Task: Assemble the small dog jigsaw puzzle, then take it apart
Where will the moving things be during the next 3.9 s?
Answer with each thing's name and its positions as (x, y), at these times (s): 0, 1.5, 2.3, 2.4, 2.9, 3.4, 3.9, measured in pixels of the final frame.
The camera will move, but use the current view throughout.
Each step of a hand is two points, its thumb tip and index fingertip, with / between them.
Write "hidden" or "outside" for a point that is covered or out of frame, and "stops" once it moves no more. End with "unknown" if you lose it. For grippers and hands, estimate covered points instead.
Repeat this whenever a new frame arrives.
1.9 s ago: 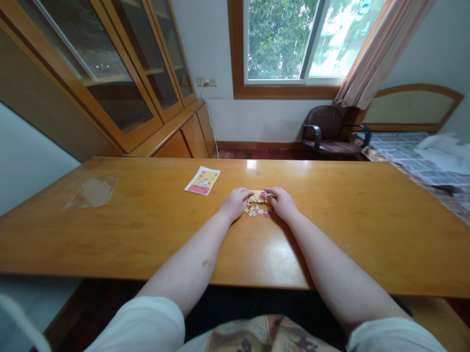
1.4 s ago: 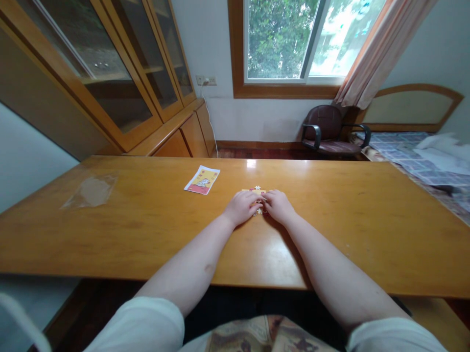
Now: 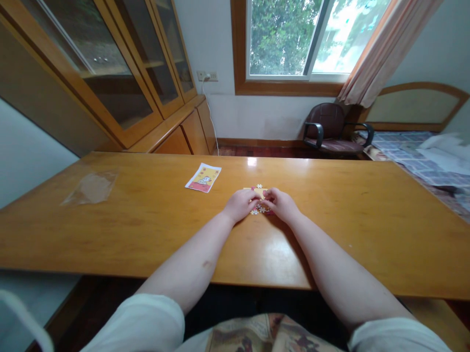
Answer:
left hand: (259, 201)/(262, 200) (251, 198)/(255, 196) (259, 202)/(264, 196) (258, 200)/(262, 195) (245, 197)/(249, 196) (244, 194)/(246, 193) (244, 193)/(246, 192)
right hand: (262, 201)/(263, 198) (282, 195)/(278, 194) (260, 198)/(261, 198) (260, 198)/(261, 198) (276, 198)/(272, 197) (280, 204)/(280, 205) (273, 214)/(272, 212)

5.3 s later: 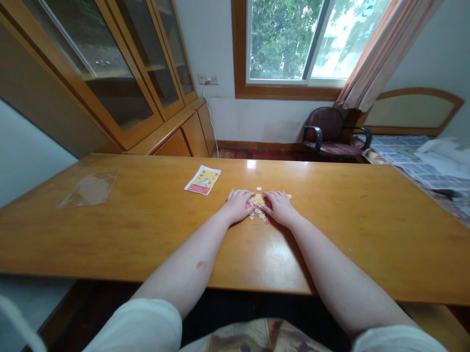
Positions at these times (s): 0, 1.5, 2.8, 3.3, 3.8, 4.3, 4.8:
left hand: (256, 207)/(256, 195) (252, 197)/(253, 196) (255, 207)/(256, 207) (246, 199)/(247, 201) (249, 201)/(250, 201) (243, 195)/(248, 193) (244, 197)/(250, 197)
right hand: (260, 207)/(262, 194) (268, 197)/(265, 199) (268, 206)/(266, 207) (267, 202)/(265, 199) (259, 210)/(258, 208) (267, 202)/(262, 202) (266, 203)/(265, 200)

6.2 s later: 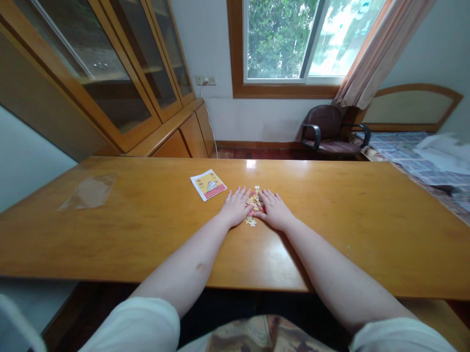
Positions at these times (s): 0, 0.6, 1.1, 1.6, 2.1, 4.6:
left hand: (253, 205)/(250, 191) (240, 198)/(232, 186) (258, 200)/(258, 188) (251, 195)/(252, 186) (255, 201)/(255, 191) (244, 196)/(232, 185)
right hand: (253, 213)/(258, 193) (257, 222)/(263, 192) (250, 211)/(249, 193) (254, 202)/(254, 191) (259, 203)/(260, 187) (375, 322)/(390, 331)

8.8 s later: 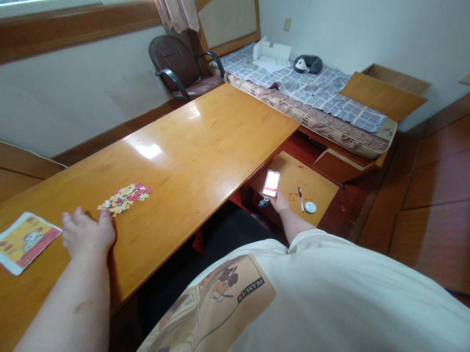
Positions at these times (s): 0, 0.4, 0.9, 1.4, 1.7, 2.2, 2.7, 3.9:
right hand: (270, 198)/(275, 190) (270, 198)/(275, 190) (269, 197)/(276, 190) (269, 195)/(276, 187) (269, 195)/(276, 187) (269, 195)/(277, 188) (289, 172)/(290, 171) (127, 209)/(117, 191)

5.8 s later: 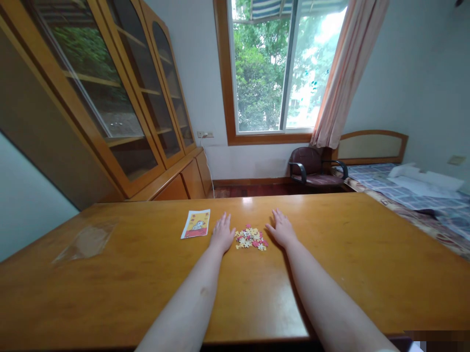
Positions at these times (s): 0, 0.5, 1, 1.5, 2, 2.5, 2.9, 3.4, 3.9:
left hand: (233, 228)/(229, 216) (235, 225)/(225, 213) (235, 226)/(226, 216) (237, 225)/(225, 216) (226, 222)/(227, 216) (237, 231)/(241, 231) (243, 233)/(245, 232) (249, 232)/(251, 230) (248, 230)/(250, 227)

